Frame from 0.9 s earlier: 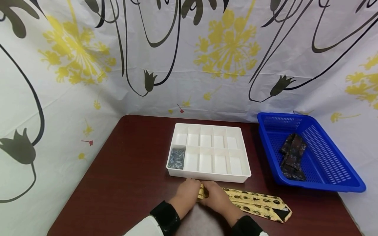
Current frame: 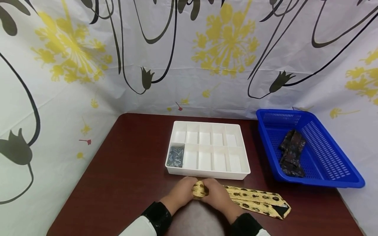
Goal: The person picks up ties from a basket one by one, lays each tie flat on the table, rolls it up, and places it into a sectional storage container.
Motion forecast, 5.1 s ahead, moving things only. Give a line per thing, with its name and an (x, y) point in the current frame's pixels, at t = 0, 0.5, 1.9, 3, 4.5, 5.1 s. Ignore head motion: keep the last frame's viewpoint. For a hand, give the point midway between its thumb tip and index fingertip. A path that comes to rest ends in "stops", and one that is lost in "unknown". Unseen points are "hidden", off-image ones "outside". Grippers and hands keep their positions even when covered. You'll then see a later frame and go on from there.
left hand: (198, 193) (198, 192) (203, 190) (201, 193) (205, 194) (205, 193)

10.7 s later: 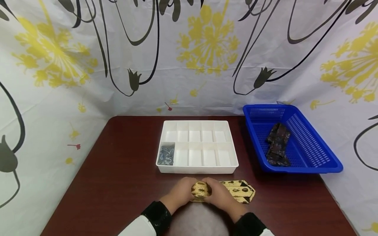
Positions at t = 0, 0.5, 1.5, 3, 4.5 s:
yellow patterned tie: (227, 187) (228, 186) (206, 189) stops

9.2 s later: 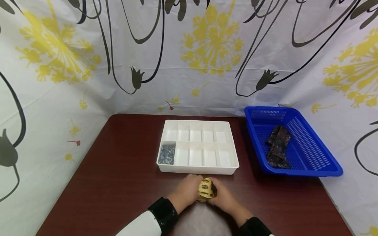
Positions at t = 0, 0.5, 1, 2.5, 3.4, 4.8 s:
yellow patterned tie: (206, 189) (202, 189) (205, 189) (204, 189) (197, 199) (184, 153)
left hand: (204, 192) (203, 191) (201, 189) (202, 191) (203, 189) (187, 147)
right hand: (210, 191) (209, 191) (209, 192) (207, 191) (197, 193) (237, 156)

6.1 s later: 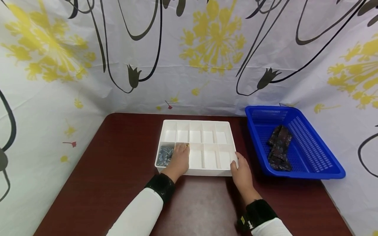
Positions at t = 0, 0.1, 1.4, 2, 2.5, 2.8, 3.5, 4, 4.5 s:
yellow patterned tie: (182, 149) (182, 150) (188, 154) (183, 157) stops
dark floral tie: (279, 148) (279, 148) (279, 148) (279, 148) (279, 148) (279, 148) (280, 147) (278, 147) (286, 143)
left hand: (189, 153) (190, 152) (191, 153) (223, 149) (259, 159) (266, 165) (270, 171) stops
right hand: (238, 158) (238, 158) (260, 155) (307, 148) (293, 160) (286, 160) (287, 166) (289, 152) (303, 130)

